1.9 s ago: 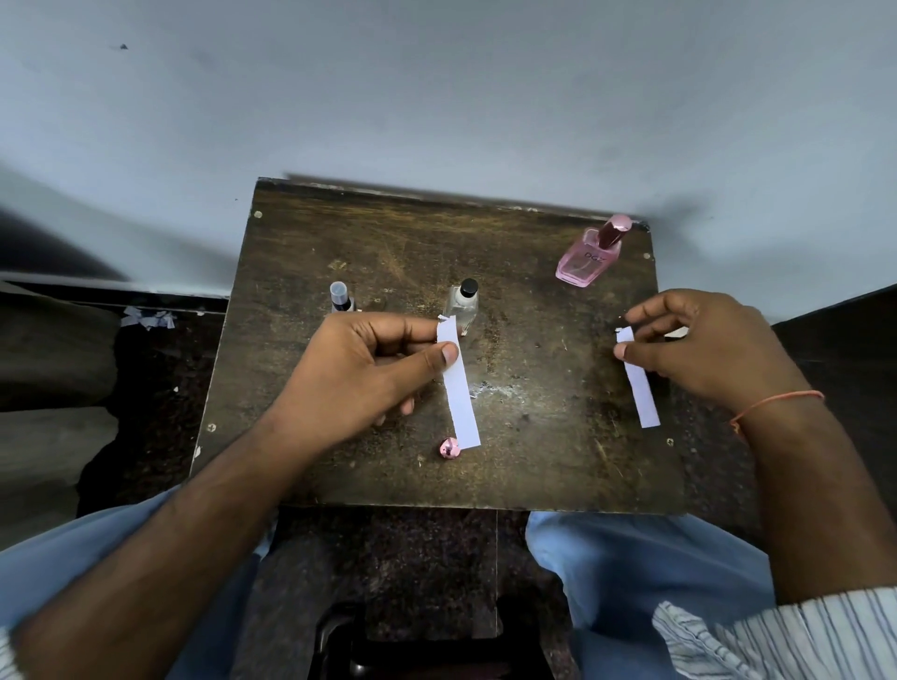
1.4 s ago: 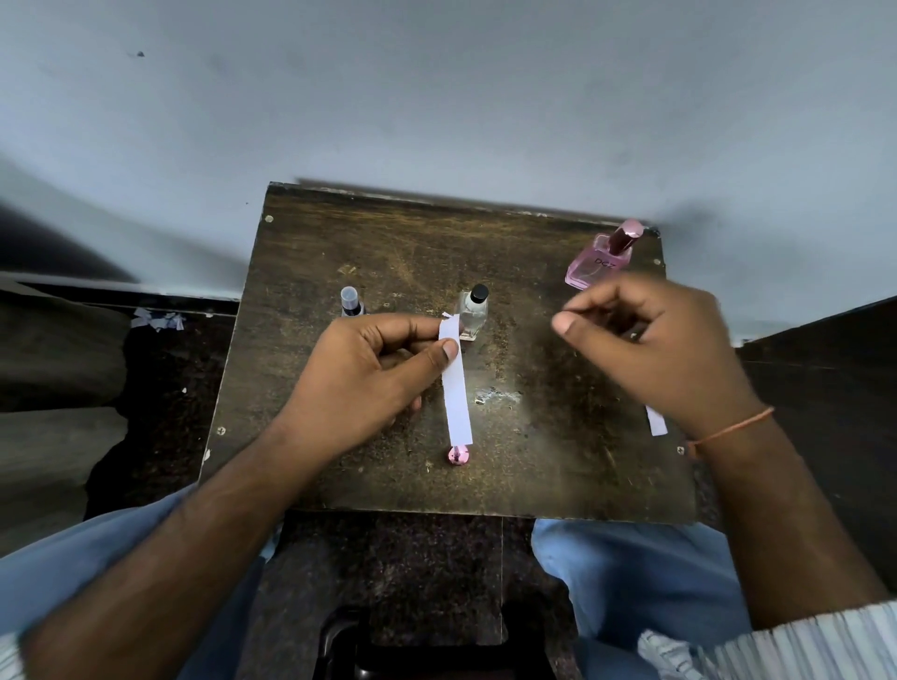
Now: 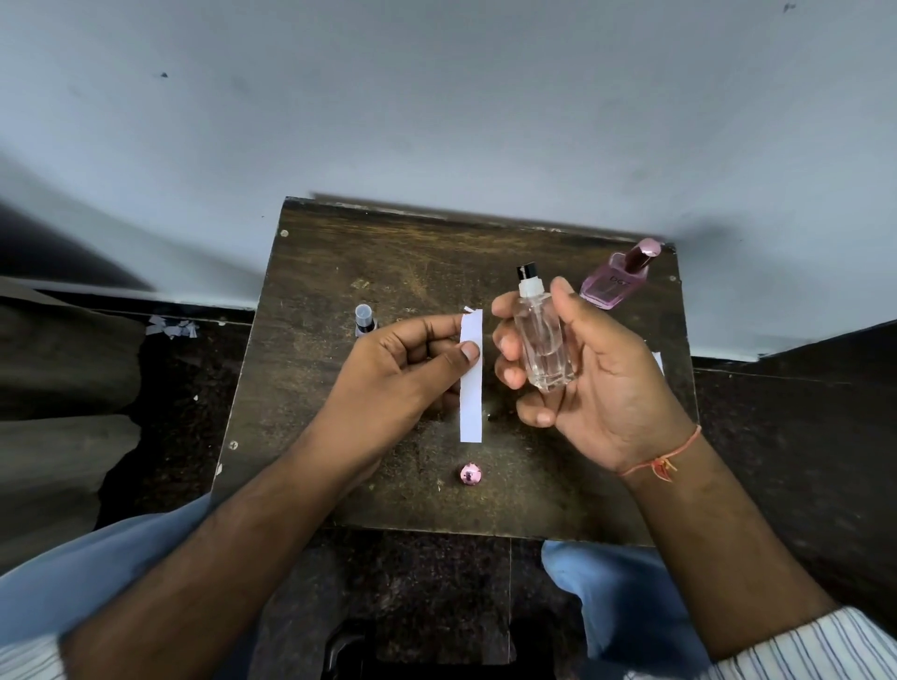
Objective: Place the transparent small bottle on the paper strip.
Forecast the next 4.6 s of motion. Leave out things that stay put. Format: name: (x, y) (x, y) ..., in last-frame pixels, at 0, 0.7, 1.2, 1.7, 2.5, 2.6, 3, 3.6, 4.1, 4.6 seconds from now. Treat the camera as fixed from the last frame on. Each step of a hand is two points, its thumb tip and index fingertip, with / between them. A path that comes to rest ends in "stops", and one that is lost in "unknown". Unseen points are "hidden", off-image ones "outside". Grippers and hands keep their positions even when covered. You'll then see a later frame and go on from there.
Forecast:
clear small spray bottle: (541, 336) hidden hidden (553, 341) (562, 342) (562, 341) (557, 343) (541, 352) (519, 354) (516, 345)
left hand: (464, 354)/(477, 332) (466, 361)/(476, 332) (469, 359)/(479, 333) (468, 366)/(478, 337) (472, 371)/(481, 342) (471, 373)/(481, 344) (472, 371)/(482, 343) (471, 374)/(467, 329) (462, 387)/(460, 343) (445, 444)/(477, 412)
right hand: (552, 286)/(490, 315) (508, 309)/(515, 375) (508, 323)/(518, 378) (519, 312)/(534, 368) (525, 316)/(533, 368) (527, 313)/(533, 366) (523, 319)/(537, 373) (486, 356)/(490, 365) (482, 357)/(498, 372) (484, 350)/(509, 362)

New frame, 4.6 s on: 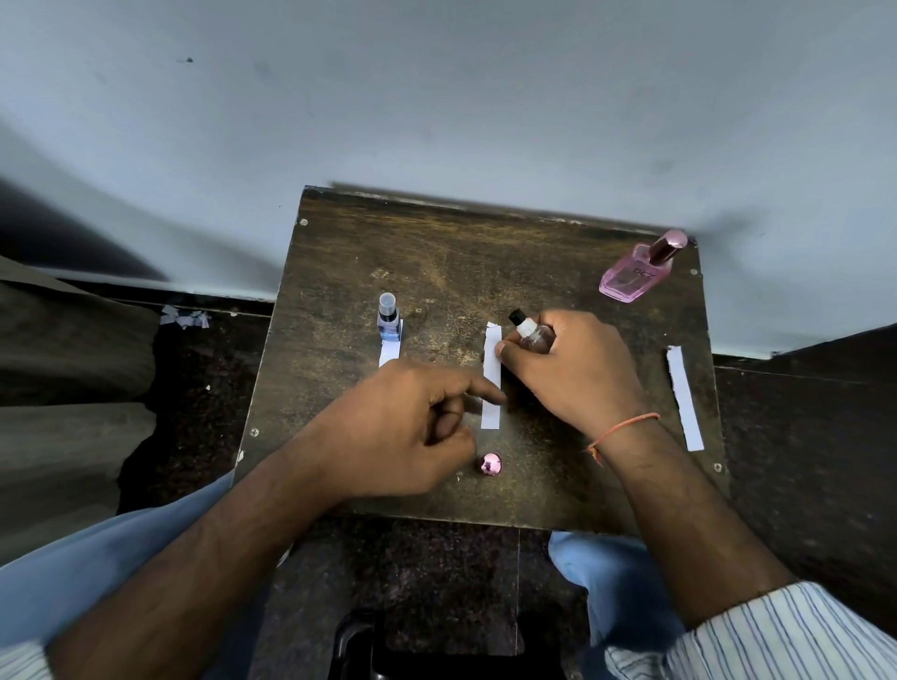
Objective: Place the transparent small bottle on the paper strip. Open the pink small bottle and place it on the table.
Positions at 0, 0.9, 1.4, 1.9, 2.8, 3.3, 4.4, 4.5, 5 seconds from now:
clear small spray bottle: (537, 336) (551, 325) (552, 333) (549, 340) (531, 314) (502, 318) (506, 325) stops
shiny pink bottle cap: (491, 464) (514, 435) (503, 315) (512, 322) (535, 277) (519, 294) stops
left hand: (466, 434)/(499, 403) (512, 452)/(522, 424) (497, 331)/(492, 312) (508, 335)/(503, 314) (503, 392)/(496, 383) (501, 404)/(499, 384) (548, 412)/(549, 403) (554, 411)/(554, 409) (575, 412)/(569, 417)
right hand: (503, 342)/(528, 354) (526, 340)/(531, 314) (532, 348)/(532, 316) (531, 356)/(528, 311) (525, 323)/(540, 277) (508, 330)/(517, 290) (594, 300)/(606, 290) (638, 285)/(648, 282) (630, 306)/(681, 241)

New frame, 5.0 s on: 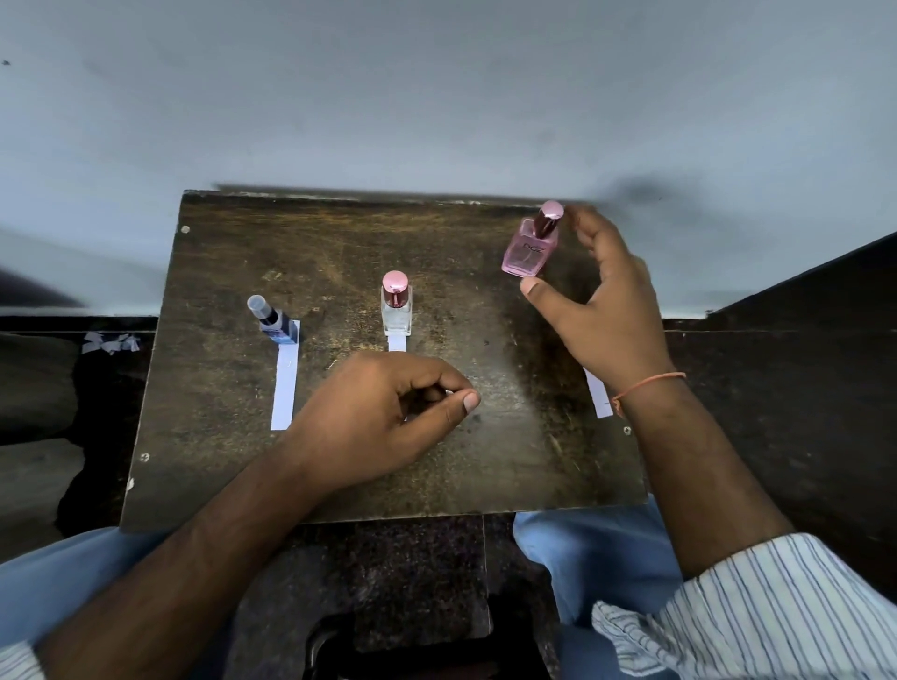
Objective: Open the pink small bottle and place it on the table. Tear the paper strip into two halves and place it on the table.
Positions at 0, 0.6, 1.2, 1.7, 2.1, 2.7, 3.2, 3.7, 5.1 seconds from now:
pink small spray bottle: (530, 250) (510, 263) (425, 349) (431, 335) (488, 294) (504, 295) stops
shiny pink bottle cap: (548, 217) (519, 228) (413, 316) (399, 314) (474, 449) (458, 451) stops
white paper strip: (600, 397) (600, 397) (600, 397) (600, 397) (600, 397) (600, 397) (589, 370) (615, 337) (422, 393)
left hand: (468, 395)/(467, 400) (438, 378)/(448, 374) (404, 339)/(401, 287) (402, 336)/(396, 302) (460, 455)/(479, 419) (451, 462)/(472, 426) (437, 445)/(466, 388) (444, 436)/(467, 380) (444, 369)/(448, 370)
right hand: (524, 281)/(567, 211) (516, 264)/(526, 238) (440, 352)/(429, 313) (443, 344)/(437, 304) (508, 301)/(506, 266) (526, 303)/(514, 269) (586, 363)/(604, 276) (612, 346)/(621, 310) (451, 402)/(459, 348)

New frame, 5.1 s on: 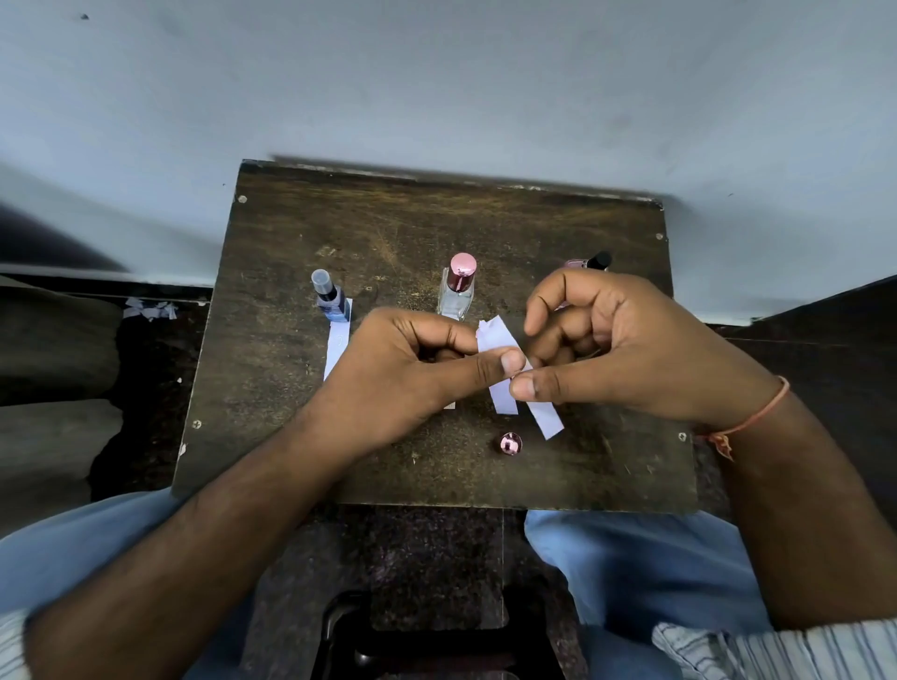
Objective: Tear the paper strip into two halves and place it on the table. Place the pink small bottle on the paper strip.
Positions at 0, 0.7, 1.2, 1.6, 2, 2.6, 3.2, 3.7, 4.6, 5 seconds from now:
pink small spray bottle: (579, 266) (579, 266) (579, 266) (579, 266) (579, 266) (579, 266) (579, 285) (610, 287) (534, 340) (574, 322)
white paper strip: (530, 383) (574, 399) (604, 415) (632, 391) (666, 379) (675, 412) stops
white paper strip: (495, 372) (490, 359) (473, 335) (474, 377) (482, 384) (479, 385) (492, 382) (492, 374) (492, 396) (490, 397)
left hand: (510, 359)/(512, 361) (481, 367)/(498, 345) (479, 342)/(480, 341) (490, 353)/(500, 370) (486, 348)/(498, 383) (484, 344)/(496, 381) (502, 345)/(492, 407) (502, 375)/(490, 406) (503, 387)/(486, 409) (498, 388)/(482, 406)
right hand: (521, 394)/(528, 338) (568, 415)/(562, 353) (597, 447)/(594, 378) (630, 387)/(623, 358) (649, 373)/(665, 356) (672, 370)/(681, 343) (576, 303)/(583, 262) (615, 267)/(561, 273) (518, 285)/(515, 340) (518, 303)/(511, 329)

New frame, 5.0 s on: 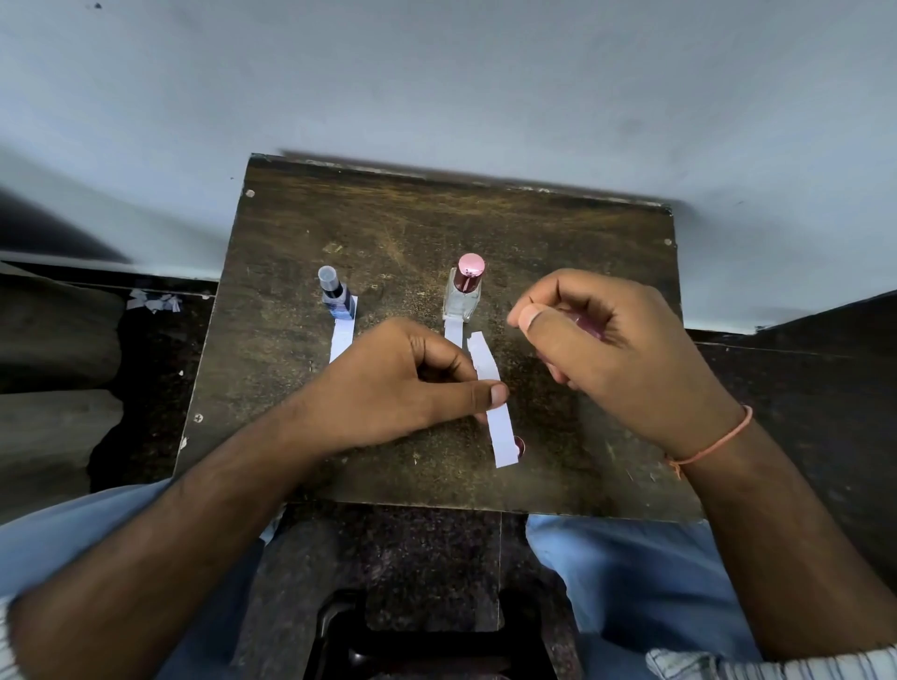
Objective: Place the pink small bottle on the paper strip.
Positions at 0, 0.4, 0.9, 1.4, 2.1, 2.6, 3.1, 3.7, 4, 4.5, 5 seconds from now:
pink small spray bottle: (586, 327) (586, 332) (563, 372) (573, 355) (645, 312) (642, 315) (649, 313) (651, 316) (651, 316) (664, 326) (609, 381)
shiny pink bottle cap: (520, 447) (520, 447) (520, 447) (520, 447) (520, 447) (520, 447) (520, 447) (515, 448) (521, 442) (527, 408) (534, 362)
white paper strip: (495, 400) (494, 398) (492, 402) (499, 401) (607, 358) (605, 364) (611, 364) (618, 373) (612, 367) (615, 389) (615, 389)
left hand: (503, 391)/(486, 408) (501, 392)/(482, 406) (497, 400)/(481, 411) (506, 404)/(494, 413) (495, 406)/(513, 378) (488, 412)/(513, 382) (490, 414)/(517, 381) (517, 468)/(543, 424) (525, 457)/(542, 424) (529, 426)/(538, 389) (522, 391)/(530, 348)
right hand: (527, 305)/(518, 332) (532, 315)/(513, 340) (515, 310)/(518, 358) (502, 367)/(505, 377) (597, 322)/(616, 337) (602, 330)/(624, 349) (602, 326)/(614, 333) (600, 332)/(616, 329) (596, 328)/(605, 327) (598, 352)/(633, 332) (580, 416)/(567, 379)

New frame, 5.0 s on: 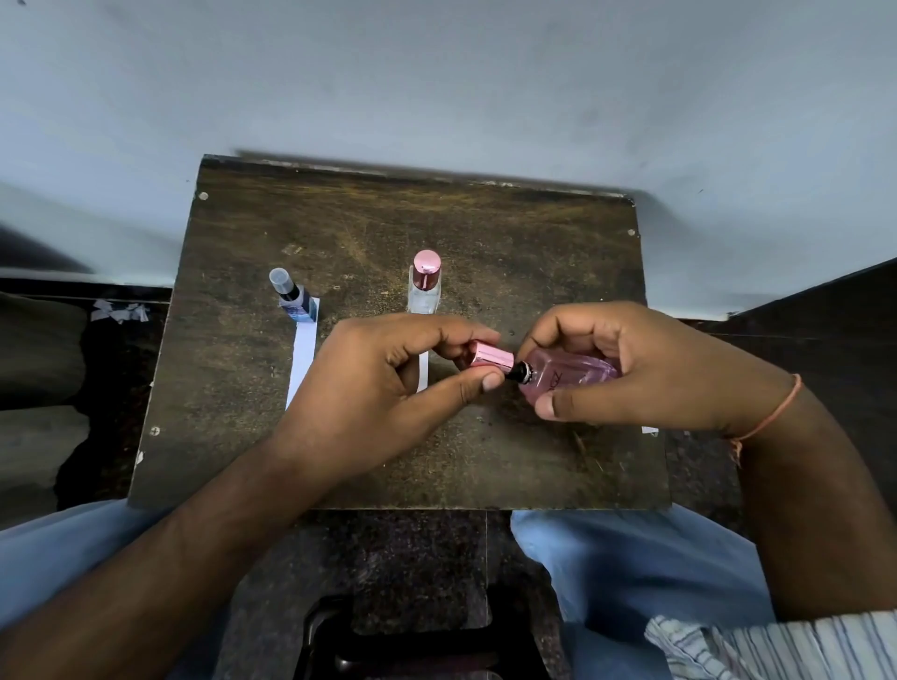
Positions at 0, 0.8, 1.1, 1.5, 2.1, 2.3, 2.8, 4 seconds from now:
pink small spray bottle: (568, 373) (585, 374) (646, 311) (605, 319) (575, 310) (574, 306) (573, 301) (571, 298)
shiny pink bottle cap: (491, 358) (541, 345) (651, 269) (634, 277) (607, 284) (605, 281) (603, 277) (593, 274)
white paper strip: (650, 429) (650, 429) (650, 429) (650, 429) (650, 429) (650, 429) (650, 429) (669, 382)
white paper strip: (557, 382) (557, 382) (557, 382) (557, 382) (563, 361) (561, 361) stops
left hand: (485, 387)/(491, 344) (549, 373)/(544, 301) (592, 421)/(579, 331) (564, 438)/(569, 369) (563, 445)/(568, 372) (565, 442)/(567, 368) (565, 440)/(570, 367) (550, 447)/(564, 398)
right hand: (544, 409)/(530, 373) (577, 398)/(556, 359) (647, 318)/(637, 276) (619, 324)/(616, 288) (582, 325)/(588, 286) (578, 324)/(587, 283) (575, 319)/(585, 275) (639, 390)/(631, 334)

